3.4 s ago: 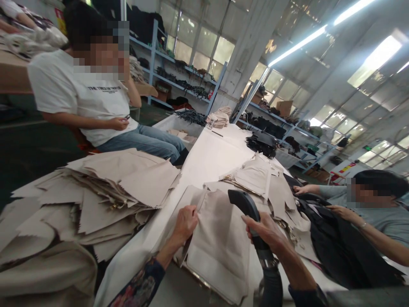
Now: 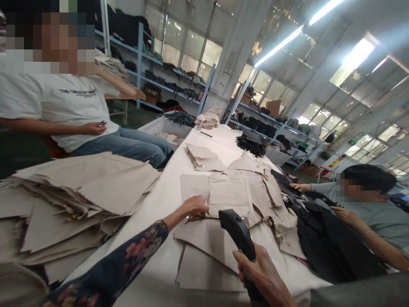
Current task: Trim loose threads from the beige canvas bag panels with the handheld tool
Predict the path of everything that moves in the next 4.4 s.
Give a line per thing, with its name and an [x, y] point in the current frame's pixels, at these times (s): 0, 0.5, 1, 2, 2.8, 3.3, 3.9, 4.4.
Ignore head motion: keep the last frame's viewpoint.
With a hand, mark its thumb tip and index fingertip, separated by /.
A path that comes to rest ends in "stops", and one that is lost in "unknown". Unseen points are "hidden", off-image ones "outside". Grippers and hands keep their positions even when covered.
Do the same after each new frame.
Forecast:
black handheld thread trimmer: [239, 234] [241, 233] [221, 214] [234, 204] [261, 212] [272, 207] [257, 210] [261, 209]
left hand: [204, 209]/[203, 208] [209, 206]/[204, 209] [203, 203]/[200, 209] [206, 200]/[203, 204] [210, 203]/[206, 208] stops
right hand: [234, 248]/[239, 255] [237, 247]/[242, 253] [220, 228]/[225, 233] [228, 216]/[233, 226] [257, 223]/[262, 234] [266, 210]/[266, 221] [253, 216]/[253, 222] [257, 212]/[258, 221]

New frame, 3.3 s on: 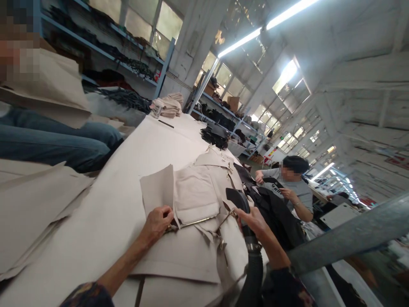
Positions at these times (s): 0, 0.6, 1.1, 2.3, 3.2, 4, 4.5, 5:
black handheld thread trimmer: [240, 203] [225, 207] [230, 206] [242, 255] [236, 232] [238, 249] [212, 234] [243, 229]
beige canvas bag panel with zipper: [184, 197] [183, 195] [184, 196] [188, 197] [179, 186] [184, 195] stops
left hand: [174, 212]/[171, 220] [175, 214]/[173, 221] [173, 214]/[171, 221] [174, 229]/[185, 221] [178, 203]/[180, 195] [183, 217]/[192, 212] [181, 217]/[189, 212] [177, 218]/[185, 216]
right hand: [235, 207]/[235, 217] [222, 214]/[223, 220] [226, 210]/[227, 218] [241, 274]/[247, 285] [234, 247]/[239, 256] [237, 268]/[244, 275] [213, 253]/[219, 257] [239, 239]/[247, 251]

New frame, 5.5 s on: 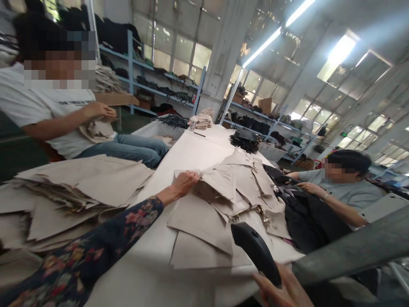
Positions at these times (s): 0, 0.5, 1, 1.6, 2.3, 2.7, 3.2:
black handheld thread trimmer: [255, 248] hidden hidden [231, 271] [223, 282] [200, 262] [198, 255]
beige canvas bag panel with zipper: [212, 182] [196, 207] [196, 207] [196, 207] [193, 211] [192, 208] [192, 207]
left hand: [193, 179]/[196, 181] [165, 276]/[173, 264] [168, 247]/[174, 244] [183, 231]/[188, 234] [183, 288]/[190, 291] [175, 252]/[184, 266] [172, 255]/[173, 270]

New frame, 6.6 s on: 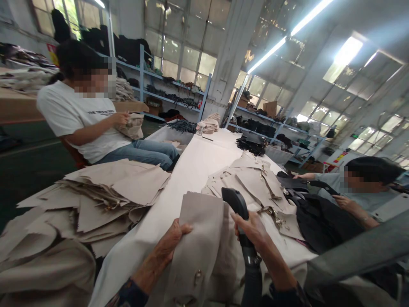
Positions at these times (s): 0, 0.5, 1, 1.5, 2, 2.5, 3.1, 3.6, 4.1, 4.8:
black handheld thread trimmer: [238, 207] [290, 240] [297, 280] [258, 261] [277, 264] [212, 268] [216, 270] hidden hidden [200, 214]
beige canvas bag panel with zipper: [201, 247] [209, 142] [212, 214] [212, 215] [211, 217] [210, 216] [208, 216] [210, 214] [212, 206] [217, 211]
left hand: [192, 227]/[190, 219] [210, 127]/[214, 135] [223, 249]/[227, 240] [206, 255]/[214, 245] [185, 254]/[185, 247] [192, 251]/[193, 262] [185, 260]/[193, 258] [173, 219]/[178, 214] [185, 194]/[186, 198] [184, 195]/[185, 199]
right hand: [233, 215]/[236, 225] [286, 256]/[292, 281] outside [254, 279]/[261, 293] [274, 287]/outside [211, 297]/[216, 295] [216, 304]/[220, 304] unknown

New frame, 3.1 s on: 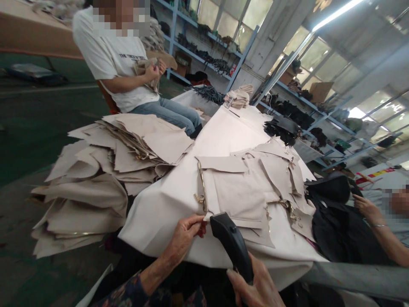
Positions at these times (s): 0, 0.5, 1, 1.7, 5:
black handheld thread trimmer: [233, 241] hidden hidden [227, 188] [263, 191]
beige canvas bag panel with zipper: [230, 191] [233, 191] [235, 184] [242, 190] [231, 217]
left hand: [204, 223]/[210, 223] [197, 184]/[202, 181] [210, 163]/[210, 168] [212, 164]/[211, 169] [217, 197]/[237, 203]

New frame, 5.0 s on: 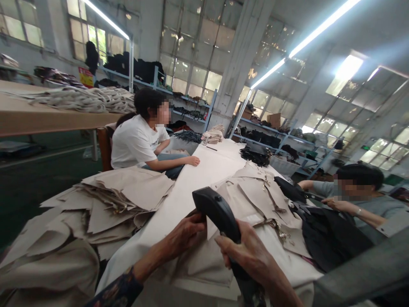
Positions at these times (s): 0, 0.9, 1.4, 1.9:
black handheld thread trimmer: [219, 213] [295, 258] [260, 282] [240, 246]
beige canvas bag panel with zipper: [208, 250] [201, 204] [191, 219] [184, 224]
left hand: [192, 231]/[211, 232] [200, 238]/[219, 241] [203, 259]/[222, 256] [197, 269]/[213, 266]
right hand: [221, 236]/[224, 238] [290, 274]/[301, 302] outside [234, 262]/[239, 272]

